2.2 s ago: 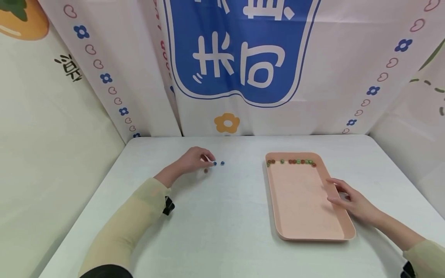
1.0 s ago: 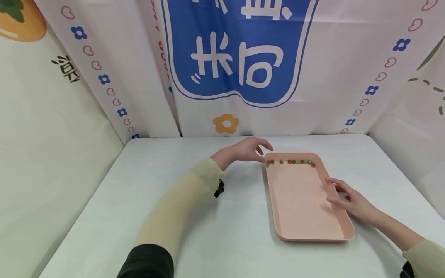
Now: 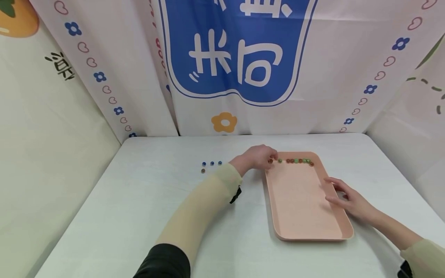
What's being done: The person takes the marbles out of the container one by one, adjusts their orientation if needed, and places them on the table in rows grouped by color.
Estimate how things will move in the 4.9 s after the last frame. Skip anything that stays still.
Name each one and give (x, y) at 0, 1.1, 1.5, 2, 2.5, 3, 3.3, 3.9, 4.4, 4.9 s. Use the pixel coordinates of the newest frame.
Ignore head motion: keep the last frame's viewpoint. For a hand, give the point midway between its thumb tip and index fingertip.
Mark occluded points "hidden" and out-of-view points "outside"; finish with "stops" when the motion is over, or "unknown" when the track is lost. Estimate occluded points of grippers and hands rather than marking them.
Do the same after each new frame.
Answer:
amber glass marble: hidden hidden (275, 165) (272, 162) (260, 169) (240, 167) (227, 162) (212, 165) (212, 171) (212, 171)
left hand: (268, 163) (266, 167) (270, 166) (265, 164) (254, 169) (235, 168) (223, 163) (206, 166) (206, 170) (206, 171)

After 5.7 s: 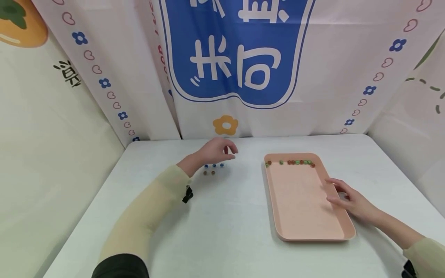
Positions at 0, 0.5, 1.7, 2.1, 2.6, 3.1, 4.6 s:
left hand: (230, 156) (258, 157) (269, 165) (267, 165) (266, 165) (267, 165) (269, 162)

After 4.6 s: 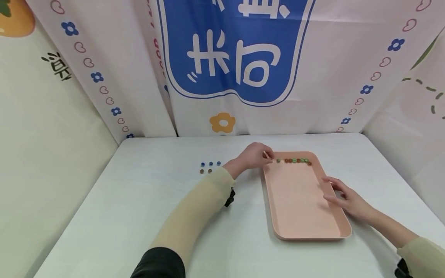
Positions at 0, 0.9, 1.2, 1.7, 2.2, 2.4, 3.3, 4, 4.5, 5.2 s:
amber glass marble: (272, 160) (250, 162) (238, 164) (221, 165) (219, 170) stops
left hand: (267, 161) (243, 163) (232, 164) (215, 165) (213, 170) (213, 172) (223, 163) (263, 161) (279, 154) (281, 161)

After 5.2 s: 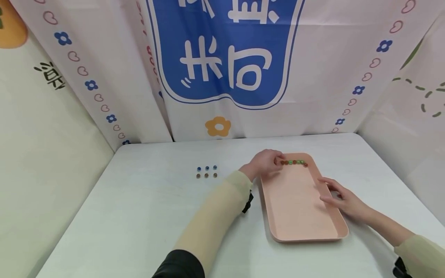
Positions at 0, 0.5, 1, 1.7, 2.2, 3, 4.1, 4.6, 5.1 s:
amber glass marble: (283, 163) (282, 164) (282, 168) (280, 166) (267, 166) (243, 176) (222, 173) stops
left hand: (276, 163) (277, 166) (275, 169) (274, 167) (262, 167) (237, 176) (216, 174) (216, 176) (216, 170)

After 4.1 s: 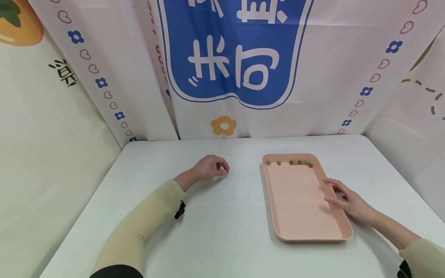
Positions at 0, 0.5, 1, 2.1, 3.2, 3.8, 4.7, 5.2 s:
left hand: (221, 173) (221, 174) (222, 168) (266, 160) (289, 162) (286, 166) stops

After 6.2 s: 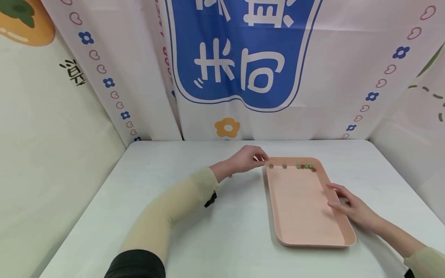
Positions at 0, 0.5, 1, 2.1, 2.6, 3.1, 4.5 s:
amber glass marble: (266, 161) (245, 163) (236, 165) (238, 175) stops
left hand: (260, 163) (239, 163) (231, 165) (231, 175) (232, 173) (248, 163) (294, 170)

